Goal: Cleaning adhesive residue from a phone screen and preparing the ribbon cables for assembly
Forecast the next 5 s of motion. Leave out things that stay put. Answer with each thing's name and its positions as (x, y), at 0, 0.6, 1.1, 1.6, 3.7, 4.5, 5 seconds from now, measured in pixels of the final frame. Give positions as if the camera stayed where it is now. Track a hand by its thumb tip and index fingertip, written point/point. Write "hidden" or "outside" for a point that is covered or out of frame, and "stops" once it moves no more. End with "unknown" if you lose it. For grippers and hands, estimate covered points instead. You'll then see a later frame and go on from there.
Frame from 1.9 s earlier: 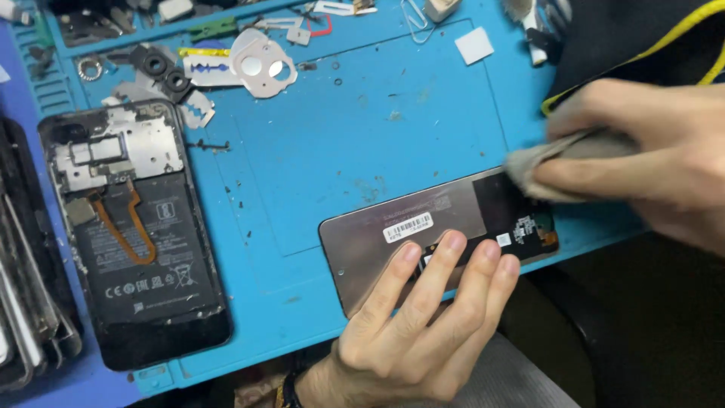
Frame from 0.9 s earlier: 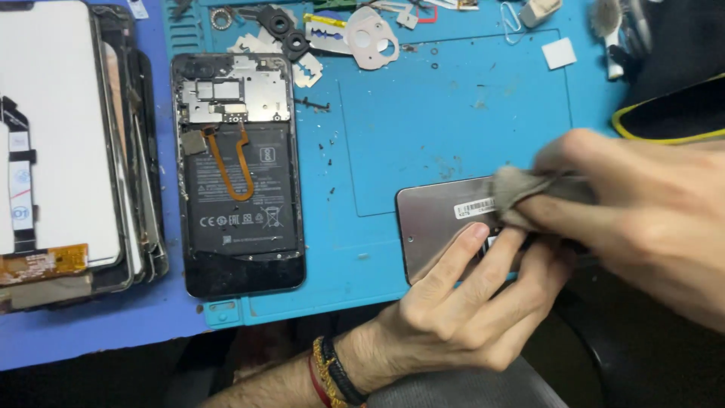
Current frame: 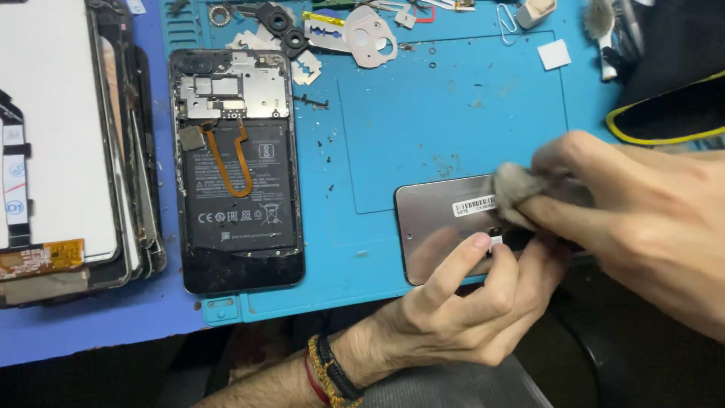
grey cleaning rag: (530, 193) (555, 225) (528, 198) (479, 218) hidden (485, 287) (448, 294)
left hand: (547, 286)/(563, 242) (537, 281)/(537, 251) (516, 287)/(533, 253) (512, 288)/(519, 276) (498, 377)/(513, 366) (414, 287)/(414, 309) (413, 290)/(412, 298)
right hand: (574, 195)/(523, 188) (613, 241)/(557, 241) (591, 212)/(522, 211) (508, 255)/(476, 231) unknown

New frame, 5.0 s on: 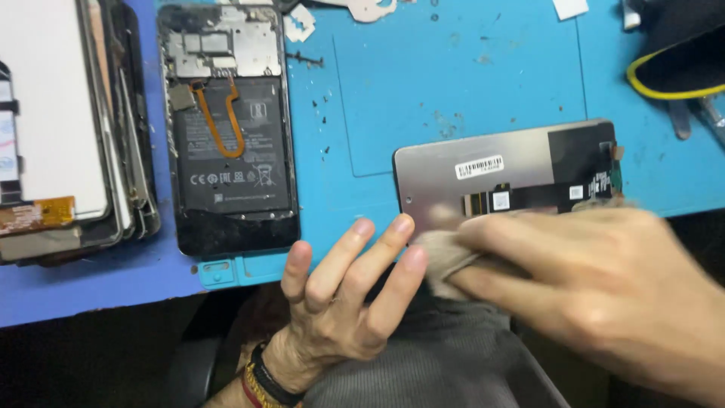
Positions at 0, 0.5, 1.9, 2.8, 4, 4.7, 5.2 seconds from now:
phone screen panel with ribbon cable: (507, 184) (507, 184) (521, 182) (526, 181) (569, 174) (526, 191) (527, 190)
grey cleaning rag: (451, 261) hidden (560, 251) (576, 238) (697, 272) (695, 258) (675, 259)
left hand: (415, 255)/(412, 260) (436, 278)/(441, 268) (557, 212)/(591, 109) (560, 211)/(586, 127) (525, 228)/(520, 192) (479, 241)/(431, 158) (487, 269)/(423, 152)

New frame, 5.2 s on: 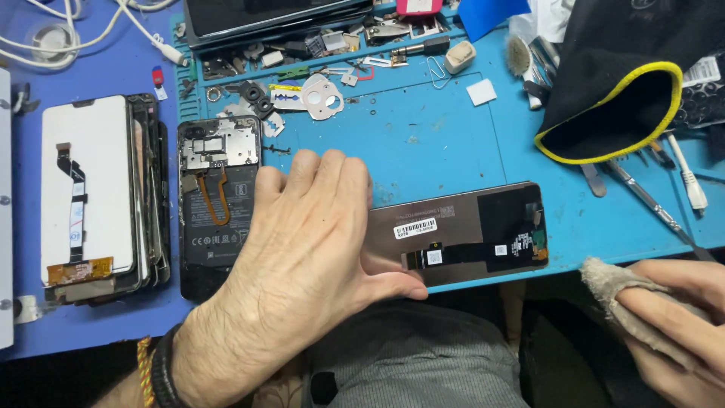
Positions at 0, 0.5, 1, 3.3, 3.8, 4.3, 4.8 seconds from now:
phone screen panel with ribbon cable: (447, 238) (422, 257) (429, 286) (431, 276) (421, 272) stops
grey cleaning rag: (625, 300) (597, 309) (528, 355) (499, 104) stops
metal spatula pry tool: (655, 205) (655, 205) (655, 205) hidden hidden (649, 235) (565, 131)
left hand: (424, 306)/(350, 212) (355, 245)/(358, 260) (414, 357)/(394, 361) (383, 173)/(404, 172) (382, 160)/(398, 167) (382, 172)/(401, 167) (381, 174)/(404, 170)
right hand: (616, 326)/(607, 284) (592, 333)/(584, 304) (493, 360)/(468, 340) unknown

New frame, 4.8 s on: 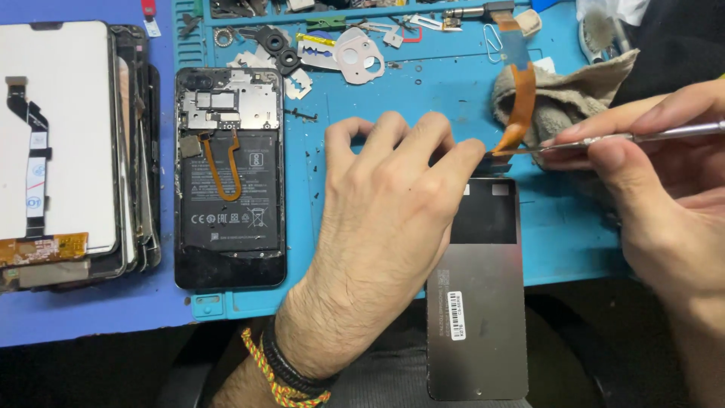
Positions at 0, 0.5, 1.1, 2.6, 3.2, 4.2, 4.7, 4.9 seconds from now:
metal spatula pry tool: (651, 136) (636, 133) (642, 135) (654, 129) (678, 129) (643, 151) (663, 138) outside
small blue protective film strip: (494, 165) (494, 165) (494, 165) (501, 170) (503, 227) (221, 350) hidden hidden
left hand: (434, 167)/(464, 165) (433, 169)/(465, 158) (476, 179)/(477, 66) (484, 158)/(464, 194) (465, 223)/(449, 264) (200, 390)/(201, 358) (199, 403)/(213, 351) (366, 306)/(375, 265)
right hand: (599, 131)/(644, 119) (584, 135)/(623, 121) (577, 140)/(618, 123) (596, 127)/(635, 115) (591, 132)/(637, 117) (609, 153)/(625, 136) (605, 134)/(638, 120) (599, 139)/(645, 119)

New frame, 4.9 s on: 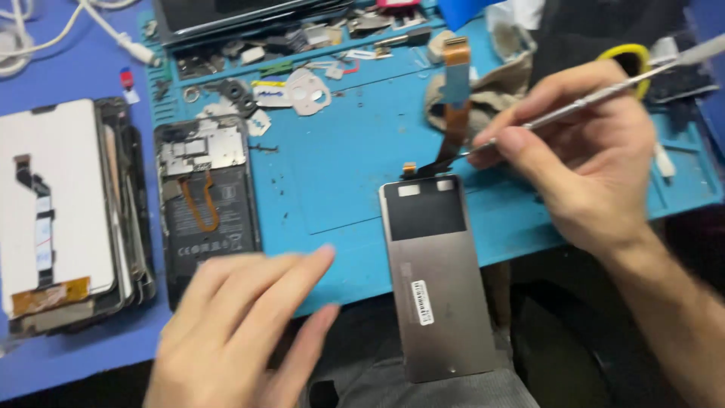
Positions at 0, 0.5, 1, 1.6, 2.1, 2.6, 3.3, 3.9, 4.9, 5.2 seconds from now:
grey cleaning rag: (493, 102) (493, 102) (493, 102) (493, 102) (507, 120) outside (683, 28) (683, 28) hidden hidden
metal spatula pry tool: (589, 101) (590, 90) (697, 137) outside (527, 135) (583, 78) outside (494, 181) stops
black tweezers: hidden outside outside outside outside outside outside outside (564, 133) (522, 153)
left hand: (328, 301)/(328, 263) (445, 236)/(450, 161) (443, 228)/(447, 143) (445, 231)/(454, 157) (444, 235)/(450, 155) (443, 228)/(445, 151) (439, 228)/(444, 149) (437, 229)/(440, 150) (434, 233)/(416, 152) (438, 233)/(403, 147)
right hand: (501, 132)/(530, 110) (515, 122)/(535, 104) (697, 159)/(692, 110) outside (505, 150)/(521, 80) outside outside (541, 97)/(519, 72) (559, 131)/(540, 123) (505, 159)/(522, 139)

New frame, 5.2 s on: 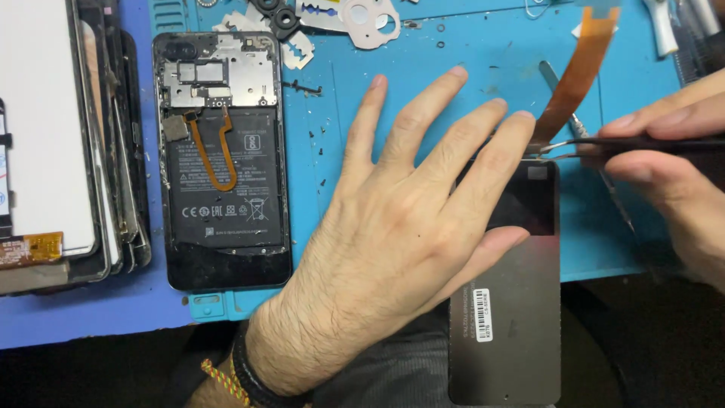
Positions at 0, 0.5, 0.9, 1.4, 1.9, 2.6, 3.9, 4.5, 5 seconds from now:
black tweezers: (646, 145) (609, 154) (599, 151) (595, 151) (596, 158) (634, 192) (587, 200) (599, 156) (589, 169)
left hand: (519, 235)/(520, 118) (524, 234)/(469, 137) (520, 237)/(463, 148) (521, 237)/(459, 151) (522, 238)/(461, 153) (518, 241)/(465, 149) (516, 242)/(459, 155) stops
right hand: (621, 150)/(654, 126) (585, 169)/(599, 140) (584, 164)/(598, 137) (579, 175)/(606, 145) (581, 178)/(611, 151) (635, 214)/(630, 171) (563, 221)/(576, 178) (567, 177)/(594, 141) (541, 180)/(553, 159)

